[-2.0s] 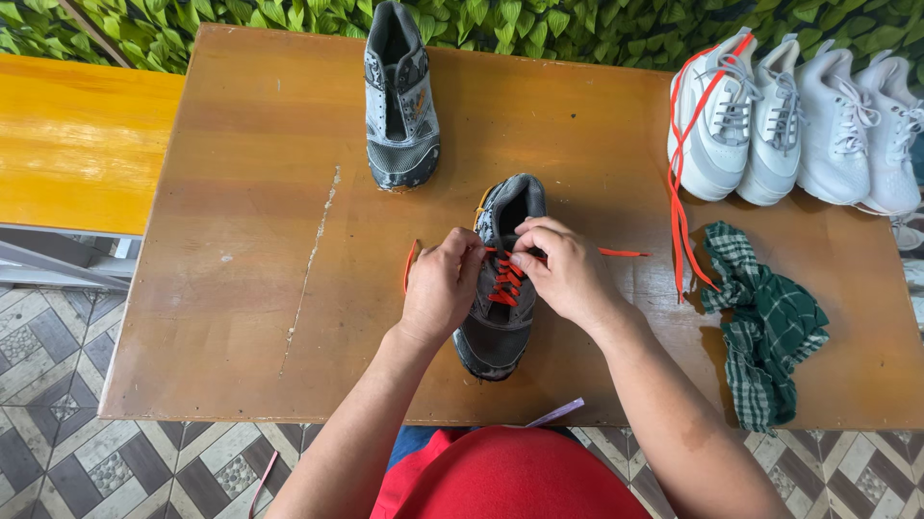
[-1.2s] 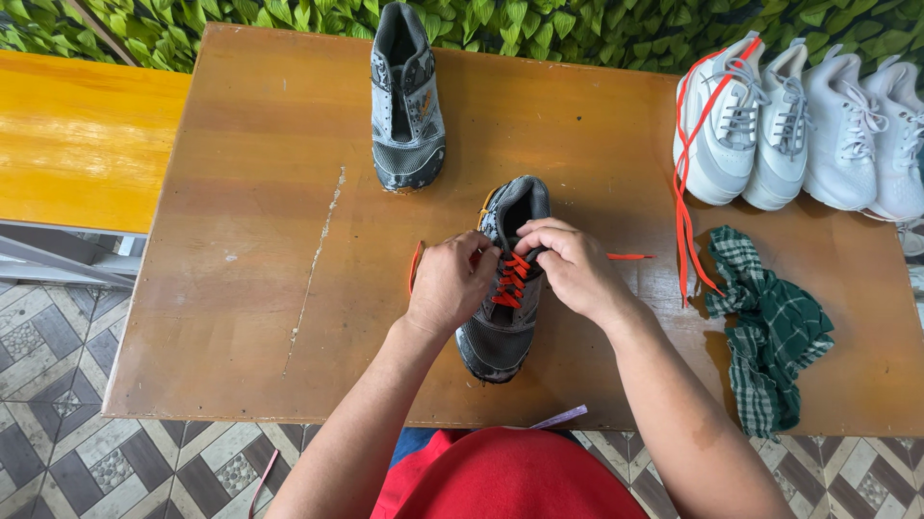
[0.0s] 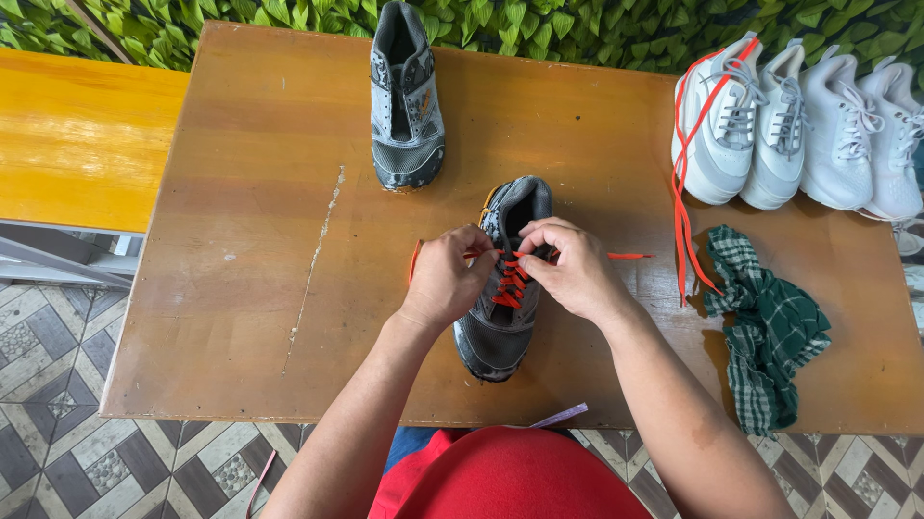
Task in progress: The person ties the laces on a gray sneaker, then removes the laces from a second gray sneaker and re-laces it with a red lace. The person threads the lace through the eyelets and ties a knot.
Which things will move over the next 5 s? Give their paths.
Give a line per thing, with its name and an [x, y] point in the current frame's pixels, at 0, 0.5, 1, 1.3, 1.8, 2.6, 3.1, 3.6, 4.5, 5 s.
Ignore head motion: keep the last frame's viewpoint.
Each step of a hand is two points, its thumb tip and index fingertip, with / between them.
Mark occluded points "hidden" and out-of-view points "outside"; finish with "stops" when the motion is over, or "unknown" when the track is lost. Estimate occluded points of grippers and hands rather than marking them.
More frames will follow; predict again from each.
gray sneaker: [502, 283] [500, 279] [505, 287] [506, 287] [507, 290] [510, 289] [517, 284] [508, 275] [476, 253] [490, 264]
red shoelace: [510, 278] [507, 271] [516, 280] [517, 282] [520, 284] [526, 287] [523, 274] [516, 272] [497, 248] [498, 246]
left hand: [495, 255]/[487, 252] [474, 250]/[479, 215] [483, 261]/[490, 246] [496, 276]/[509, 260] [512, 286]/[515, 268] [517, 252]/[503, 253] [523, 233]/[520, 242] [513, 236]/[509, 230] [476, 232]/[459, 250] [469, 267]/[456, 268]
right hand: [521, 261]/[526, 253] [547, 260]/[543, 235] [556, 260]/[552, 259] [546, 265]/[541, 256] [550, 261]/[537, 244] [563, 267]/[549, 238] [544, 278]/[536, 225] [535, 321]/[546, 222] [508, 297]/[530, 232] [509, 211]/[512, 209]

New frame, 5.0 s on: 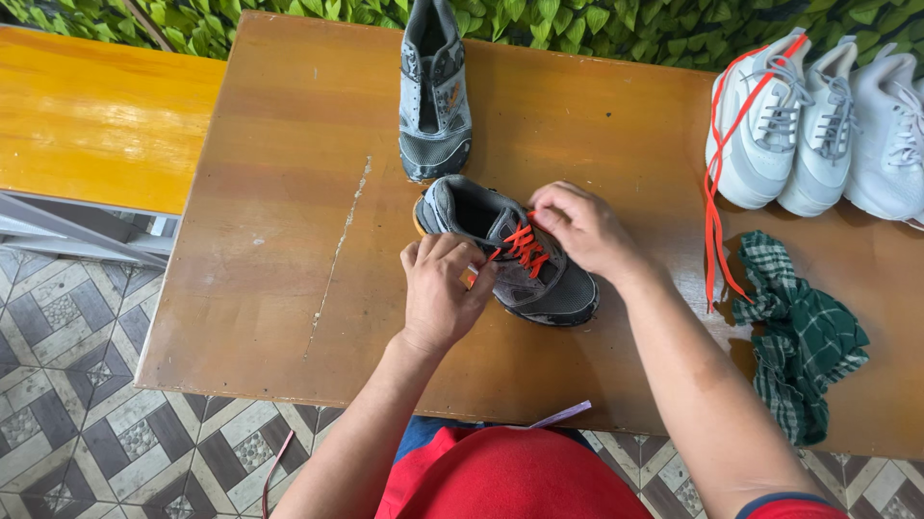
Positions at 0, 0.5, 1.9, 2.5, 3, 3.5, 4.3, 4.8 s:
gray sneaker: [505, 252] [505, 252] [505, 252] [505, 252] [505, 252] [526, 270] [520, 282] [520, 282]
red shoelace: [523, 247] [519, 248] [566, 281] [538, 262] [530, 260] [535, 265] [525, 268] [521, 263]
left hand: [493, 266]/[480, 267] [475, 248]/[473, 242] [539, 278]/[546, 269] [436, 245]/[437, 240] [410, 229]/[406, 259] [536, 280]/[517, 284] [483, 267]/[474, 266] [468, 270]/[464, 264]
right hand: [536, 211]/[539, 209] [546, 263]/[540, 266] [569, 272]/[565, 302] [569, 244]/[568, 244] [553, 312]/[550, 305] [531, 235]/[496, 247] [600, 250]/[612, 249] [602, 237]/[596, 231]

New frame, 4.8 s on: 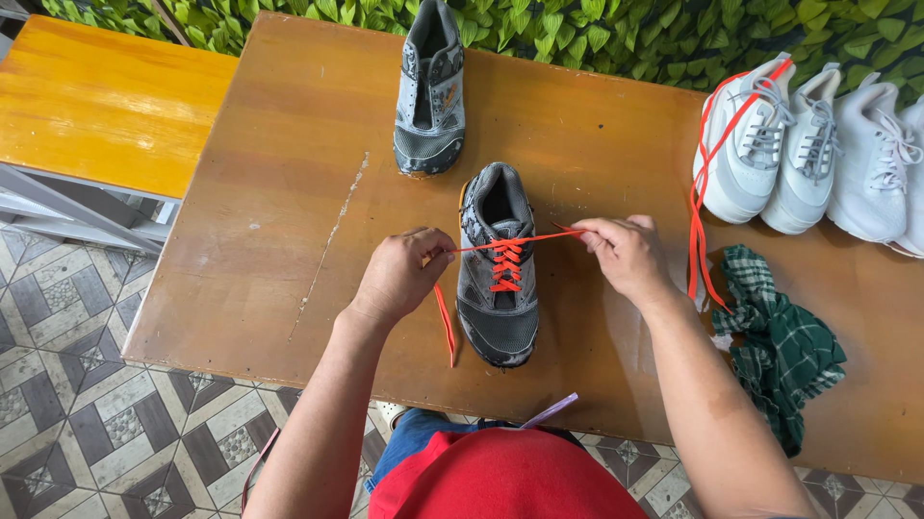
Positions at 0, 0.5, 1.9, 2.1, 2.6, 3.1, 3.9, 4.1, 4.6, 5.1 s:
gray sneaker: [498, 267] [498, 267] [498, 267] [498, 267] [498, 267] [498, 267] [498, 267] [498, 267] [498, 267] [419, 265]
red shoelace: [505, 254] [502, 255] [509, 257] [507, 259] [506, 265] [515, 267] [510, 257] [510, 255] [508, 256] [430, 259]
left hand: [453, 257]/[449, 251] [453, 267]/[449, 259] [442, 262]/[443, 257] [473, 289]/[479, 274] [512, 244]/[507, 244] [514, 252]/[517, 240] [484, 235]/[479, 222] [472, 231]/[457, 225] [480, 235]/[475, 203] [422, 238]/[410, 222]
right hand: [585, 233]/[580, 227] [541, 227]/[532, 226] [541, 235]/[541, 246] [535, 238]/[532, 249] [514, 261]/[522, 250] [517, 247]/[528, 245] [544, 253]/[558, 256] [573, 246]/[578, 253] [555, 261]/[569, 219] [452, 305]/[464, 255]

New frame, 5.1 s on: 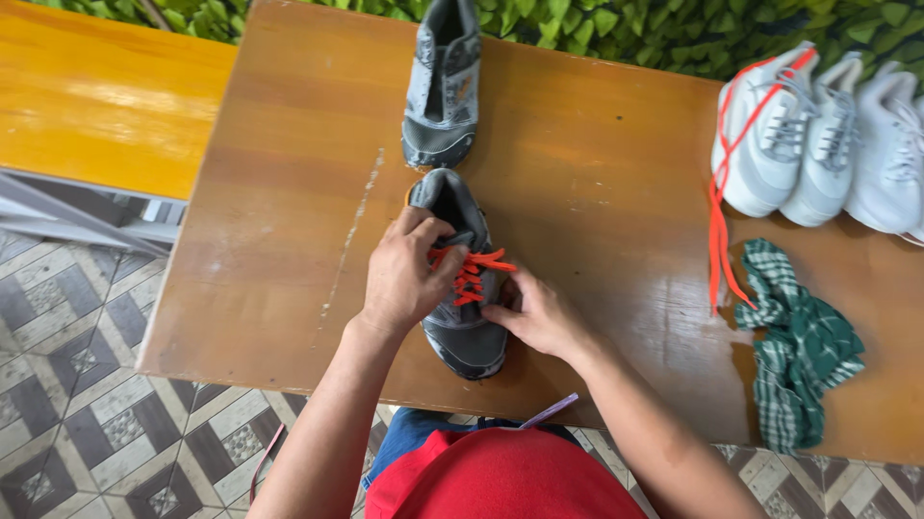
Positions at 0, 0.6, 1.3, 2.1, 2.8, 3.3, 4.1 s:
gray sneaker: [459, 277] [325, 222] [308, 177] [328, 185] [317, 180] [315, 164] [292, 83]
red shoelace: [468, 270] [322, 215] [302, 168] [331, 172] [317, 170] [313, 158] [289, 66]
left hand: [462, 250]/[448, 232] [382, 316]/[322, 251] [359, 254]/[315, 212] [277, 148]/[275, 152] [291, 171]/[278, 162] [322, 215]/[247, 134] [315, 187]/[255, 121]
right hand: [486, 313]/[495, 260] [373, 256]/[385, 222] [376, 262]/[373, 226] [371, 160]/[373, 145] [345, 160]/[359, 148] [343, 203]/[364, 148] [334, 205]/[341, 164]

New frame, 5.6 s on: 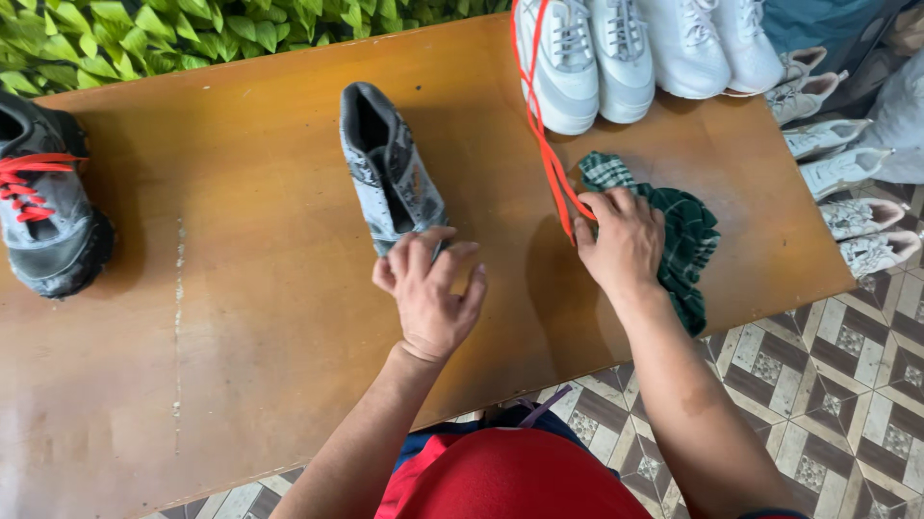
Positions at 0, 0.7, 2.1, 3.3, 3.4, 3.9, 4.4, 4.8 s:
gray sneaker: [393, 173] [418, 176] stops
red shoelace: [539, 127] [577, 113] [545, 129] [316, 268] [313, 268] [245, 291] [274, 234] [299, 221]
left hand: [478, 269]/[470, 246] [545, 261]/[549, 246] [522, 273]/[526, 271] [95, 296]/[103, 293] [89, 301]/[99, 298] [32, 223]/[45, 223] [423, 309]/[428, 315] [431, 284]/[428, 290]
right hand: [579, 223]/[583, 203] [591, 226]/[593, 218] [530, 256]/[547, 220] [545, 226]/[550, 224] [541, 232]/[543, 233] [395, 220]/[391, 193] [412, 288]/[401, 281] [448, 280]/[445, 268]

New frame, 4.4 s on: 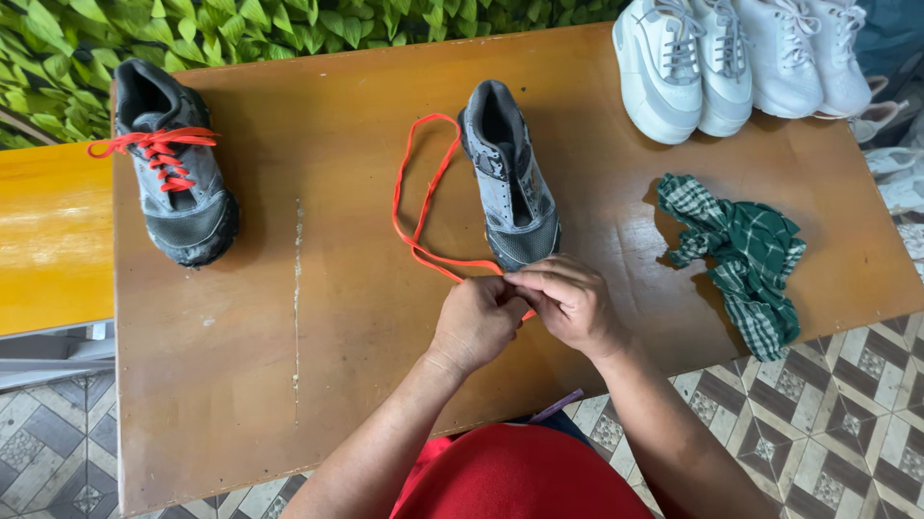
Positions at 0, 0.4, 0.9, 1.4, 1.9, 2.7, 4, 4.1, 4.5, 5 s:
red shoelace: [414, 216] [429, 207] [438, 222] [437, 221] [436, 219] [432, 221] [436, 222] [434, 223] [462, 216] [464, 232]
left hand: [520, 303]/[523, 310] [531, 280]/[526, 286] [538, 247]/[538, 246] [509, 223]/[504, 204] [512, 224]/[503, 212] [511, 228]/[503, 212] [507, 221]/[501, 224] [498, 220]/[491, 224] [456, 212]/[460, 217] [495, 233]/[514, 234]
right hand: [518, 281]/[513, 273] [548, 277]/[548, 265] [559, 236]/[557, 242] [534, 205]/[533, 204] [531, 215]/[528, 210] [518, 208]/[516, 210] [541, 231]/[543, 223] [539, 230]/[543, 223] [595, 207]/[586, 211] [548, 236]/[543, 235]

